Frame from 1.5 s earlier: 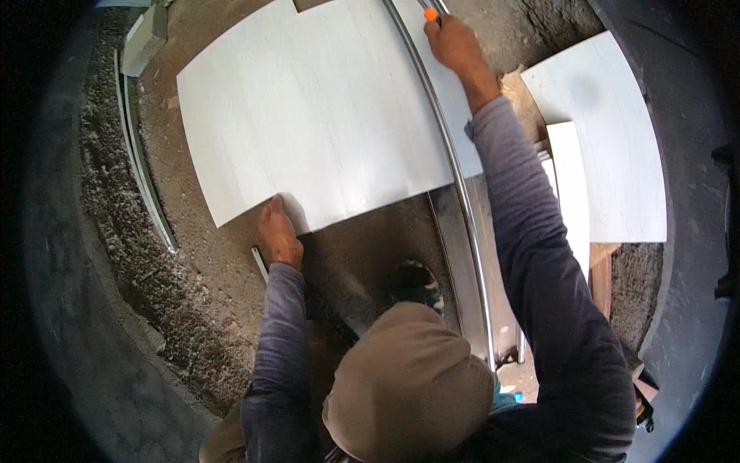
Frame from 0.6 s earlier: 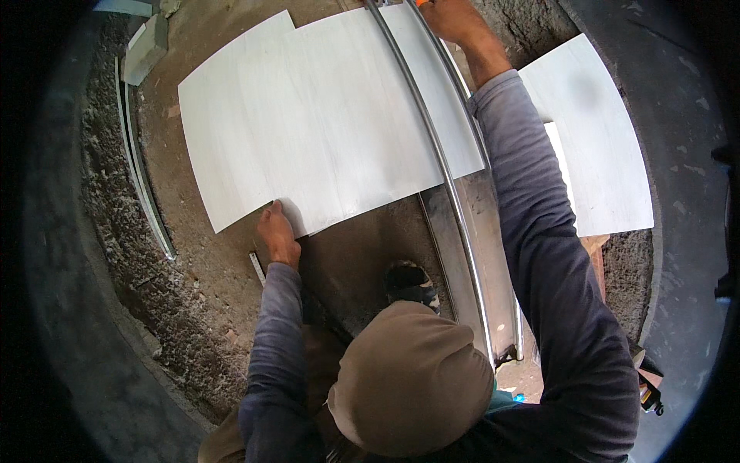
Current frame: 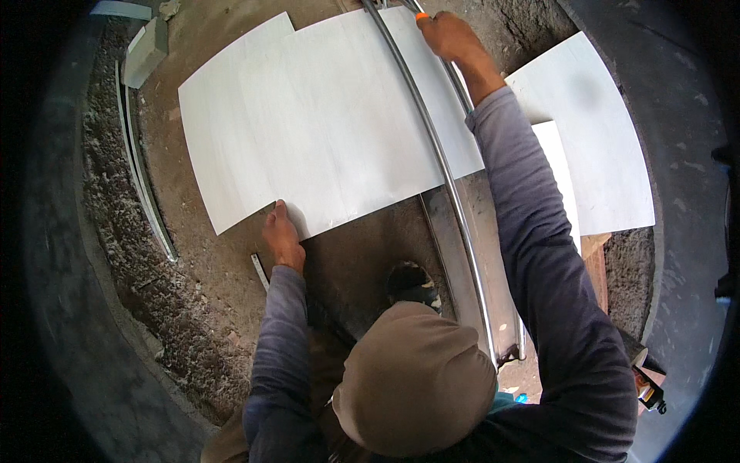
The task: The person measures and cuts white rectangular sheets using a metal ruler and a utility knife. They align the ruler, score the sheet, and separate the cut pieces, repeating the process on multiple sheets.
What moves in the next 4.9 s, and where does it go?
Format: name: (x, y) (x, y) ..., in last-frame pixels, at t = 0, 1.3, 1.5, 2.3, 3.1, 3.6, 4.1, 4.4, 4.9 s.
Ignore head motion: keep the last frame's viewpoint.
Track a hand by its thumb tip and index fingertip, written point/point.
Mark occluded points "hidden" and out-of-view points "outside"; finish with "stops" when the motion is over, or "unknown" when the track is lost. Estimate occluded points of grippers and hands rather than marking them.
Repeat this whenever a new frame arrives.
tile cutter lever with orange and black grip: (443, 34) (445, 40) (441, 53) (450, 28) (443, 30) (443, 39) (445, 42) stops
right hand: (420, 20)/(433, 29) (423, 26)/(438, 35) (421, 36)/(435, 46) (425, 15)/(438, 23) (422, 15)/(435, 22) (421, 20)/(437, 31) (421, 21)/(438, 35) stops

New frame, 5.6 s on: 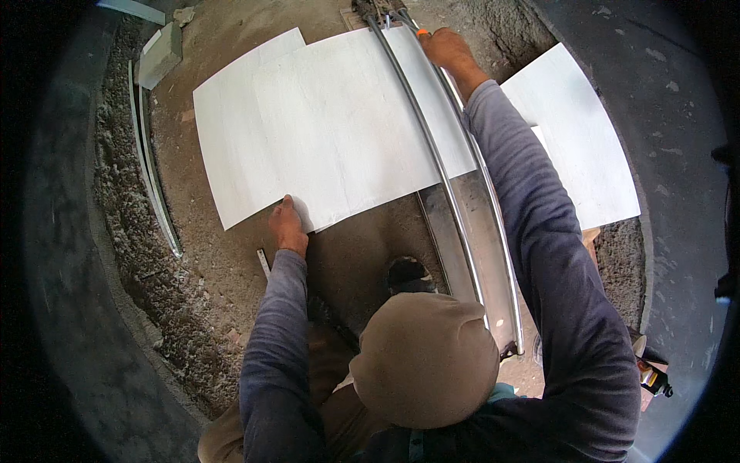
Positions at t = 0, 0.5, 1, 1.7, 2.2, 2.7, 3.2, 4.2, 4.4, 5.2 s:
tile cutter lever with orange and black grip: (442, 47) (439, 38) (439, 50) (442, 50) (442, 44) (442, 56) (436, 18) (438, 39) (440, 36) (441, 53)
right hand: (421, 35)/(434, 38) (420, 36)/(426, 41) (418, 36)/(435, 46) (420, 36)/(435, 48) (425, 39)/(434, 51) (423, 43)/(436, 50) (419, 18)/(429, 28) (420, 34)/(429, 45) stops

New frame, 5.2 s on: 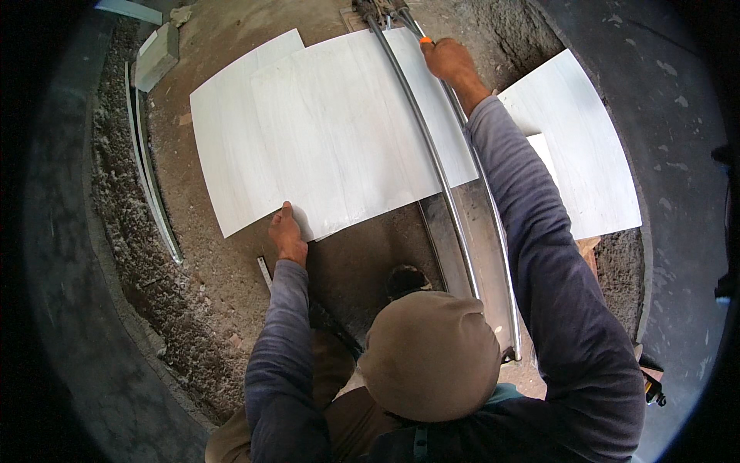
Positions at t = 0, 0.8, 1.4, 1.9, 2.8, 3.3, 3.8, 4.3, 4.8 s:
tile cutter lever with orange and black grip: (444, 57) (443, 65) (443, 61) (444, 65) (439, 33) (441, 45) stops
large glossy white tile: (367, 126) (367, 127) (366, 128) (365, 127) (366, 131) (363, 126) (352, 125) (352, 123) (346, 124)
left hand: (286, 202)/(291, 210) (284, 201)/(290, 208) (286, 197)/(292, 203) (286, 198)/(293, 202) (287, 198)/(291, 202) (289, 195)/(294, 200) (265, 190)/(265, 217) (282, 231)/(274, 201) (282, 199)/(269, 168)
right hand: (423, 42)/(438, 51) (423, 47)/(435, 59) (422, 49)/(436, 59) (424, 46)/(438, 58) (425, 33)/(433, 44) (422, 34)/(427, 49) (368, 226)/(372, 236) (381, 195)/(368, 200) (383, 197)/(368, 203)

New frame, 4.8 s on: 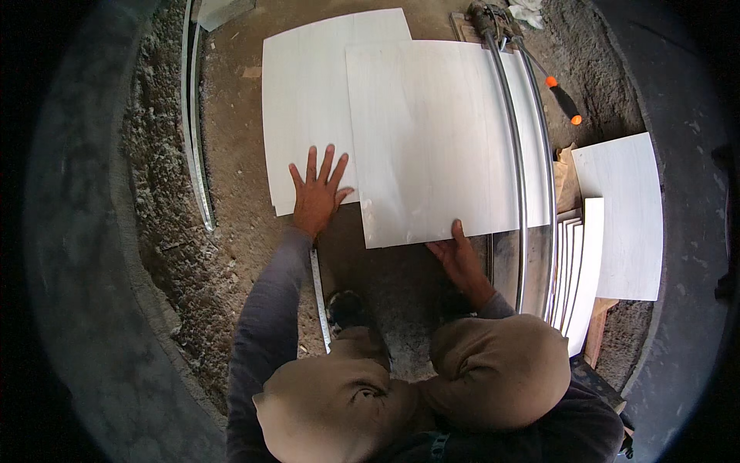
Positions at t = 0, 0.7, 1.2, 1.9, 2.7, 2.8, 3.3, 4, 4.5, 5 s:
large glossy white tile: (449, 139) (445, 136) (453, 143) (446, 138) (457, 147) (457, 146) (456, 149) (460, 150) (458, 146) (456, 144)
white rectangular tile: (324, 109) (318, 59) (323, 57) (326, 38) (339, 23) stops
left hand: (350, 191)/(346, 155) (329, 122)/(324, 94) (337, 118)/(332, 93) (328, 90)/(327, 69) (354, 177)/(343, 159) (359, 201)/(349, 174) (350, 179)/(342, 159) (352, 112)/(354, 114) (334, 71)/(345, 73) (332, 65)/(342, 66)
right hand: (460, 220)/(438, 219) (461, 221)/(440, 221) (441, 229)/(434, 222) (446, 242)/(440, 231) (455, 234)/(446, 225) (454, 234)/(446, 225) (458, 239)/(450, 228) (457, 238)/(446, 229) (457, 244)/(446, 233) (460, 246)/(448, 234)

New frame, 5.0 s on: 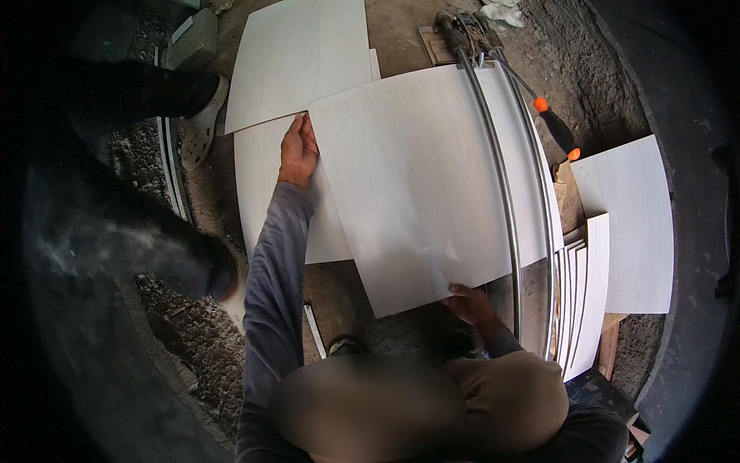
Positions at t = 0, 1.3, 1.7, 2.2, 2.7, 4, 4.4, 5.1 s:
white rectangular tile: (298, 56) (302, 47) (304, 40) (309, 46) stops
left hand: (298, 113)/(309, 110) (295, 93)/(305, 96) (304, 90)/(308, 90) (348, 242)/(347, 240) (335, 224)/(332, 220) (332, 218)/(329, 215) (333, 218)/(330, 217) (340, 219)/(336, 219)
right hand: (454, 287)/(442, 273) (452, 284)/(440, 271) (450, 284)/(439, 272) (449, 277)/(437, 266) (430, 269)/(418, 260) (448, 265)/(432, 258) (462, 263)/(445, 259) (479, 273)/(474, 271)

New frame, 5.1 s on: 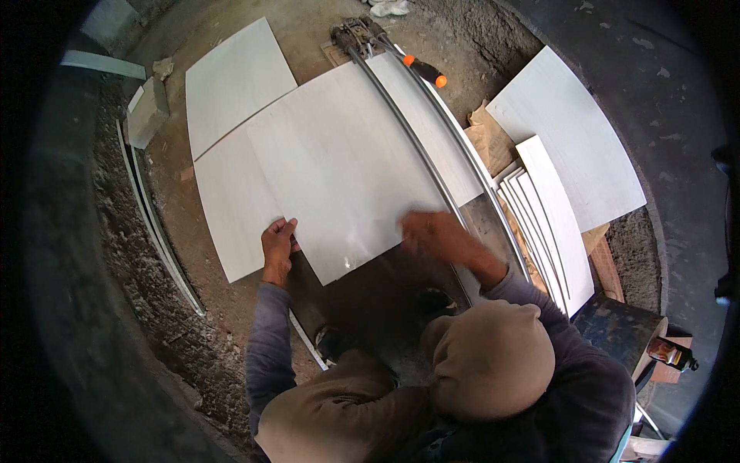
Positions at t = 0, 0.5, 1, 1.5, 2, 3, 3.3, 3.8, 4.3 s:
tile cutter lever with orange and black grip: (424, 71) (429, 61) (430, 65) (428, 65) (428, 67) (426, 69) (426, 71) (428, 84) (429, 89)
right hand: (408, 214)/(408, 217) (416, 60)/(424, 59) (416, 62)/(420, 62) (410, 58)/(421, 61) (417, 66)/(419, 64) (410, 66)/(418, 69) (407, 66)/(419, 71) (409, 71)/(424, 77) (408, 74)/(424, 83)

